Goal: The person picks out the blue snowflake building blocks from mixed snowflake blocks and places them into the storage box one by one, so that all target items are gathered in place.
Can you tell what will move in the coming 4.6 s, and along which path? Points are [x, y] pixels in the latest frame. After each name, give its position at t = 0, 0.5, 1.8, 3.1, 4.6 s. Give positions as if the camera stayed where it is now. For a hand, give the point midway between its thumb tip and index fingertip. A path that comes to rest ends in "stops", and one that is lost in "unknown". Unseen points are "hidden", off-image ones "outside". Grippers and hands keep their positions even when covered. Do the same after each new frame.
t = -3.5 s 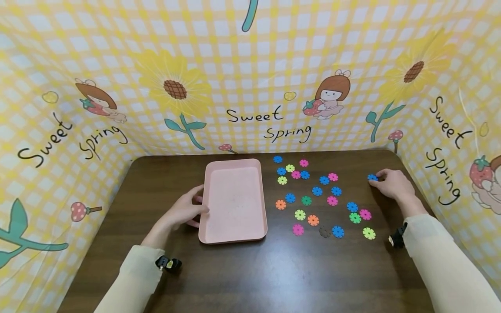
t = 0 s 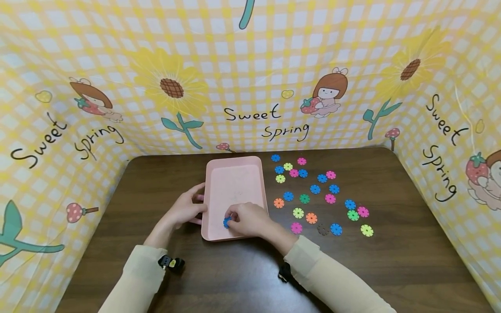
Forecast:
blue snowflake block: [288, 196] [288, 196] [288, 196] [281, 192] [229, 209]
right hand: [219, 220] [228, 213] [276, 194] [269, 191] [220, 208]

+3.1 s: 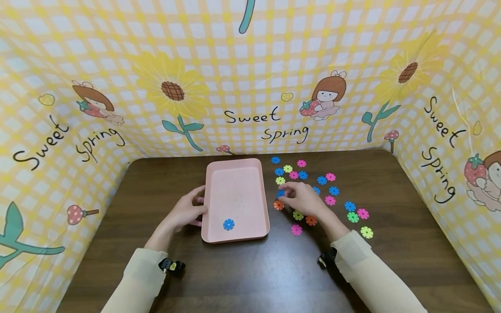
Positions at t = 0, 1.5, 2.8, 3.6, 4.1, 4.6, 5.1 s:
blue snowflake block: [281, 194] [229, 211] stops
right hand: [269, 193] [220, 210] [256, 204] [311, 212] [323, 225] stops

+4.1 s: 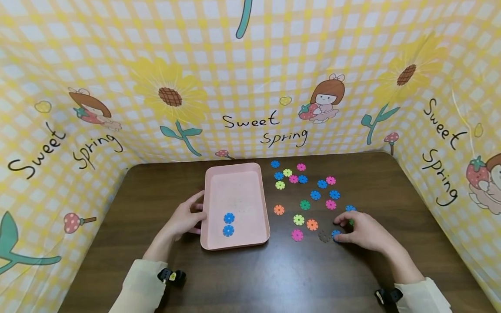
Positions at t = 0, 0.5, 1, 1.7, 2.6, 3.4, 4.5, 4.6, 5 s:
blue snowflake block: [336, 234] [337, 235] [336, 233] [317, 226] [262, 212] [232, 204] [229, 207] stops
right hand: [324, 229] [325, 234] [325, 231] [306, 225] [253, 211] [223, 202] [225, 200] [228, 199] [252, 193]

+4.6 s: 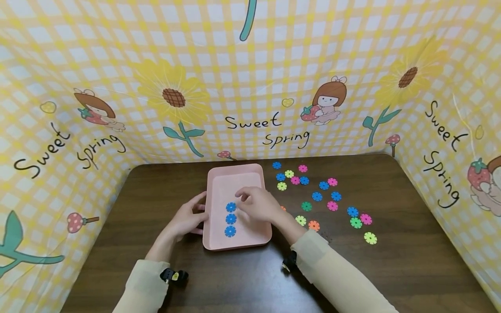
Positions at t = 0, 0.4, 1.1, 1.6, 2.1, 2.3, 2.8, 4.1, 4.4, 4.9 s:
blue snowflake block: [318, 196] [318, 196] [318, 196] [317, 195] [317, 195] [317, 196] [317, 195] [272, 194] [258, 192] [241, 194]
right hand: [230, 199] [254, 194] [293, 192] [306, 193] [307, 195] [307, 196] [307, 194] [263, 193] [248, 192] [231, 192]

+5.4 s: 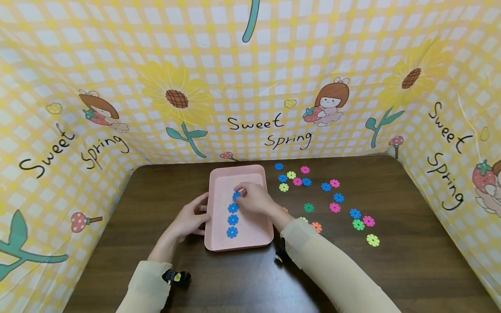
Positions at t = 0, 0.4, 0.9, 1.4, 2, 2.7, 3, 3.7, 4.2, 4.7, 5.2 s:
right hand: [228, 193] [224, 193] [228, 190] [244, 188] [291, 192] [338, 203] [342, 208] [342, 213] stops

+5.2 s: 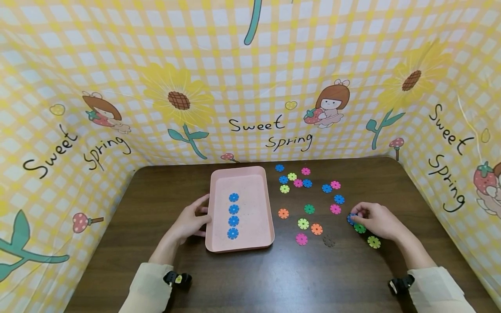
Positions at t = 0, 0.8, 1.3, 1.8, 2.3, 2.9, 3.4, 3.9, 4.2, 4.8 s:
blue snowflake block: [353, 218] [341, 213] [312, 208] [274, 192] [248, 185] [237, 185] stops
right hand: [340, 216] [329, 211] [302, 207] [265, 191] [240, 183] [230, 184] [229, 185] [231, 184] [244, 184] [283, 184]

